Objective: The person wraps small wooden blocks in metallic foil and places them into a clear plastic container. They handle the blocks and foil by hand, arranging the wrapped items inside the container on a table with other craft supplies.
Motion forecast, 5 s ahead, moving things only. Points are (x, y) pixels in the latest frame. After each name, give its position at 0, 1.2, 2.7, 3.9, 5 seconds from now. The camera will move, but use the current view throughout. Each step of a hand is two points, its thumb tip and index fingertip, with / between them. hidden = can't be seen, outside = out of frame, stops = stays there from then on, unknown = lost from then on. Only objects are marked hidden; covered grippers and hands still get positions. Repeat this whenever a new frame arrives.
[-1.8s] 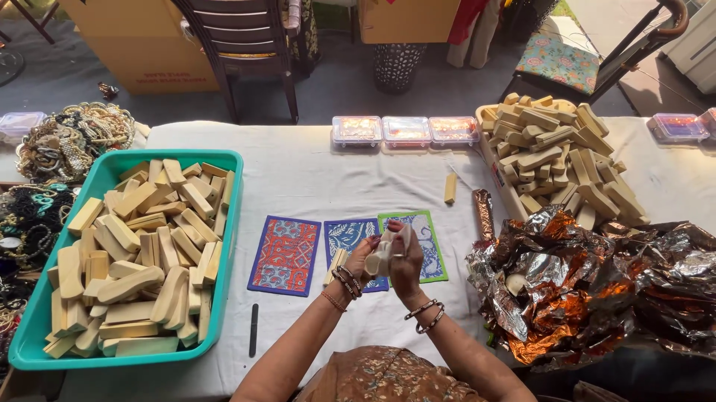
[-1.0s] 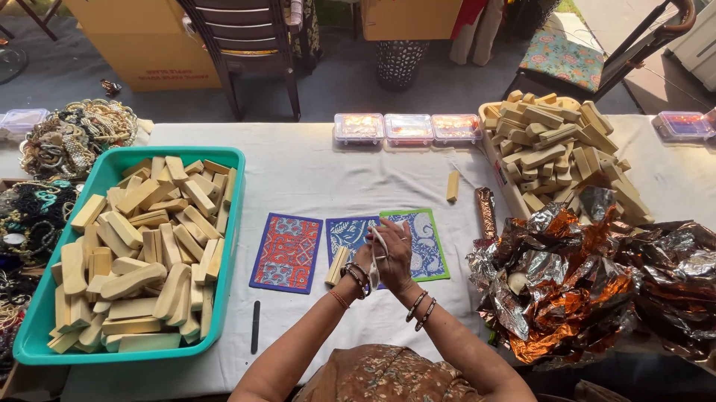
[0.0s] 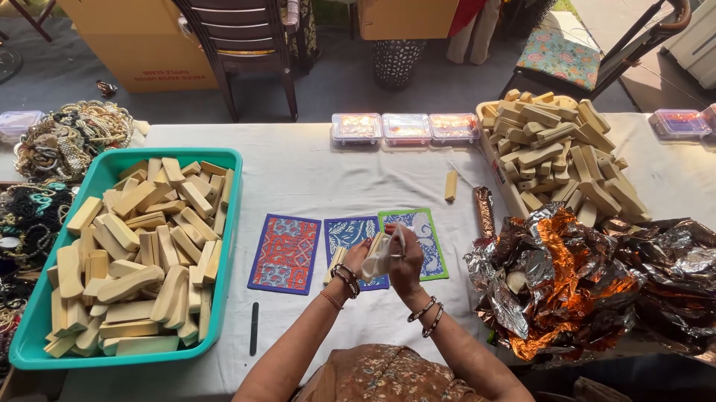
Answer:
white cloth: (383, 257) (406, 288) (446, 281) stops
small wooden block: (377, 247) (337, 252) (372, 223) (361, 250) (358, 265)
small wooden blocks: (335, 265) (332, 250) (364, 219) (360, 248) (353, 258)
left hand: (372, 238)/(386, 244) (338, 264)/(326, 256) (369, 219)/(378, 215) (352, 261)/(349, 240) (384, 255)/(379, 232)
right hand: (396, 234)/(390, 229) (399, 267)/(409, 254) (378, 241)/(381, 223) (421, 278)/(425, 257) (548, 262)/(549, 254)

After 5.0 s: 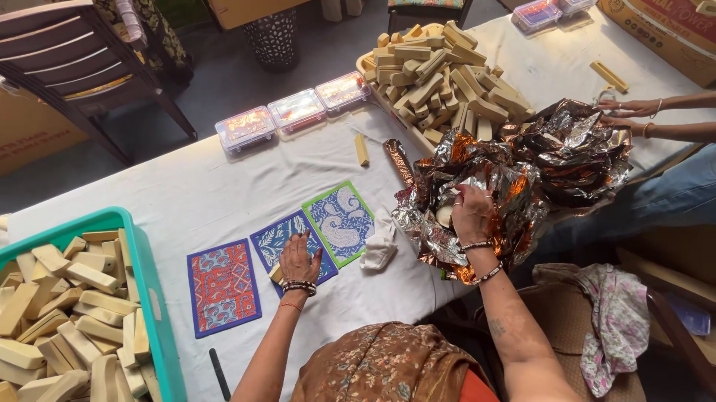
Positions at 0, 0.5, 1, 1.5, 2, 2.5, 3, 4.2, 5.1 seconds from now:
small wooden block: (277, 271) (277, 271) (277, 271) (277, 271) (277, 271) (277, 271) (277, 271) hidden (333, 237)
small wooden blocks: (275, 269) (275, 269) (275, 269) (275, 269) (275, 269) (275, 269) (275, 269) hidden (330, 237)
copper and silver foil sheet: hidden (434, 209) (369, 219) (302, 237) (274, 229) (282, 222) (267, 214) (264, 245) (283, 246)
left hand: (319, 250)/(305, 230) (421, 241)/(405, 201) (363, 225)/(358, 208) (272, 234)/(271, 223) (273, 243)/(274, 230) (233, 236)/(233, 234) (272, 232)/(274, 221) (257, 263)/(245, 248) (285, 275)/(253, 256)
right hand: (462, 196)/(460, 188) (451, 191)/(454, 179) (383, 205)/(371, 197) (331, 237)/(326, 231) (314, 221)/(312, 221) (324, 212)/(324, 212) (287, 255)/(284, 248) (304, 276)/(288, 267) (335, 251)/(337, 233)

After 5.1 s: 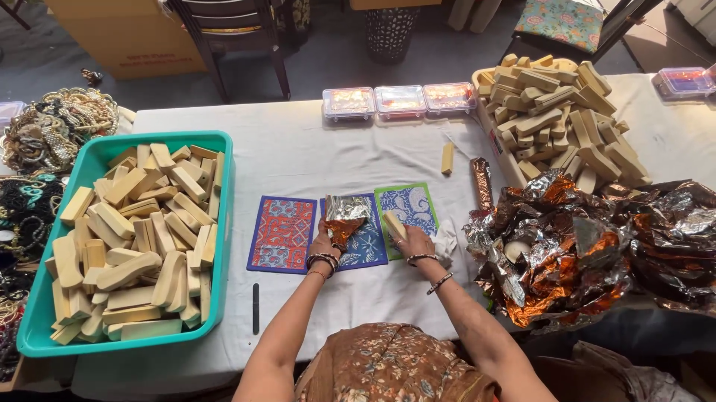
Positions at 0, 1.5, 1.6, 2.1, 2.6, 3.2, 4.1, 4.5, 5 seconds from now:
small wooden block: (395, 227) (356, 231) (366, 231) (396, 239) (405, 217) (380, 225) (385, 227) (387, 245) (389, 252)
small wooden blocks: (392, 226) (353, 231) (365, 232) (394, 240) (403, 217) (379, 226) (383, 228) (384, 246) (388, 252)
copper and silver foil sheet: (347, 219) (340, 229) (345, 229) (350, 216) (376, 212) stops
left hand: (340, 246)/(318, 218) (363, 276)/(377, 266) (363, 277)/(386, 268) (354, 249)/(359, 234) (402, 265)/(392, 238) (363, 272)/(360, 247) (377, 252)/(373, 245) (362, 261)/(363, 249) (392, 239)/(400, 234)
right hand: (395, 240)/(402, 224) (368, 246)/(364, 223) (381, 243)/(377, 225) (404, 256)/(408, 232) (406, 231)/(412, 210) (387, 239)/(393, 219) (390, 243)/(395, 219) (405, 252)/(395, 233) (412, 258)/(395, 236)

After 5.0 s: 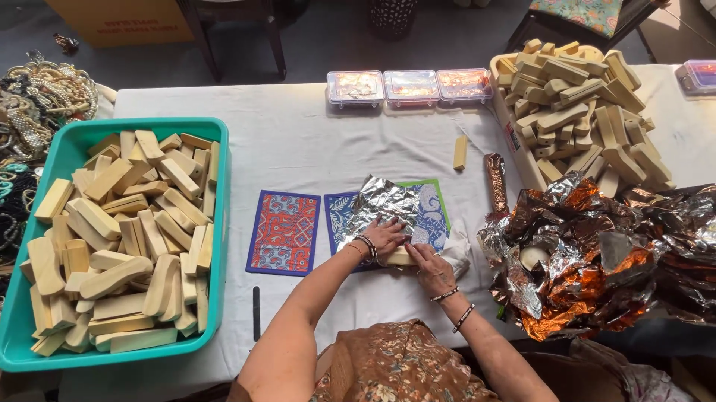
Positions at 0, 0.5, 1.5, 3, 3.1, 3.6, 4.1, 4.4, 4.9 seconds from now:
small wooden block: (399, 257) (400, 253) (398, 251) (379, 235) (383, 238) (378, 242) hidden hidden hidden
small wooden blocks: (398, 258) (398, 254) (396, 252) (377, 236) (382, 240) (377, 244) hidden hidden hidden
copper and silver foil sheet: (384, 212) (378, 224) (382, 216) (369, 214) (377, 216) (382, 214) (384, 209) stops
left hand: (402, 243)/(409, 236) (387, 206)/(385, 187) (415, 230)/(421, 204) (381, 270)/(379, 250) (370, 267)/(370, 250) (368, 253)/(370, 245) (374, 221)/(372, 217) (375, 215)/(368, 213) (375, 225)/(382, 215)
right hand: (425, 266)/(408, 243) (425, 264)/(409, 241) (424, 264)/(408, 239) (390, 250)/(391, 229) (402, 253)/(395, 230) (387, 256)/(383, 233) (391, 238)/(392, 223) (396, 231)/(397, 223) (400, 223)/(399, 216)

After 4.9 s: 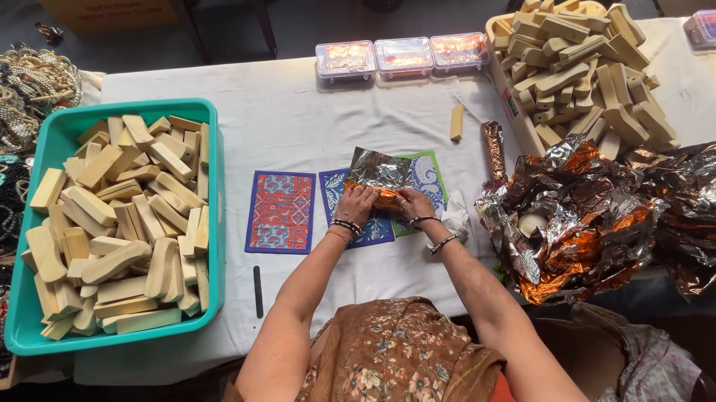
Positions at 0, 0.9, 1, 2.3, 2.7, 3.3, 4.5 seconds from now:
copper and silver foil sheet: (378, 182) (376, 183) (377, 183) (376, 196) (376, 196) (380, 193) (378, 190)
left hand: (371, 201)/(378, 190) (369, 202)/(377, 192) (369, 201)/(377, 192) (361, 218)/(366, 201) (367, 206)/(367, 196) (373, 208)/(371, 183) (364, 189)/(370, 177)
right hand: (397, 198)/(396, 191) (393, 206)/(398, 199) (394, 204)/(399, 200) (391, 217)/(383, 202) (395, 205)/(391, 201) (402, 195)/(398, 189) (392, 184)/(390, 180)

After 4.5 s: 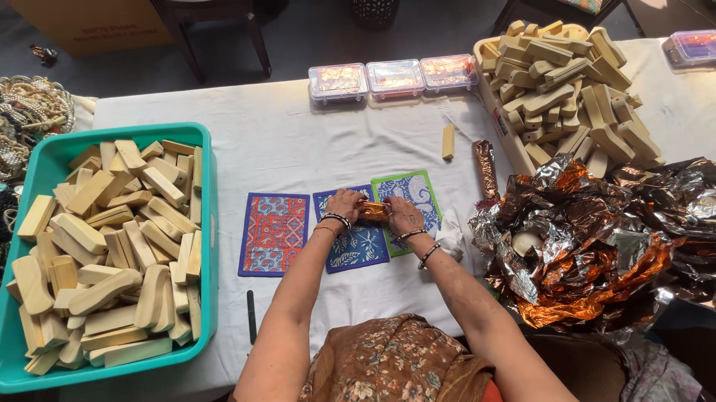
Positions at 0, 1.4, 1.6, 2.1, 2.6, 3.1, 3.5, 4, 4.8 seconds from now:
copper and silver foil sheet: (373, 211) (356, 211) (357, 215) (366, 229) (376, 216) (351, 224) (360, 218) (478, 145) (492, 159)
left hand: (358, 210)/(364, 197) (368, 205)/(370, 205) (364, 204)/(365, 205) (355, 191)/(351, 185) (283, 170)/(299, 162) (347, 196)/(339, 188) (305, 182)/(299, 182) (335, 238)/(334, 234) (331, 238)/(332, 236)
right hand: (386, 205)/(384, 201) (377, 229)/(376, 216) (370, 244)/(375, 214) (375, 249)/(380, 221) (387, 237)/(385, 219) (363, 246)/(363, 226) (376, 239)/(378, 216) (470, 162)/(481, 156) (509, 175)/(508, 178)

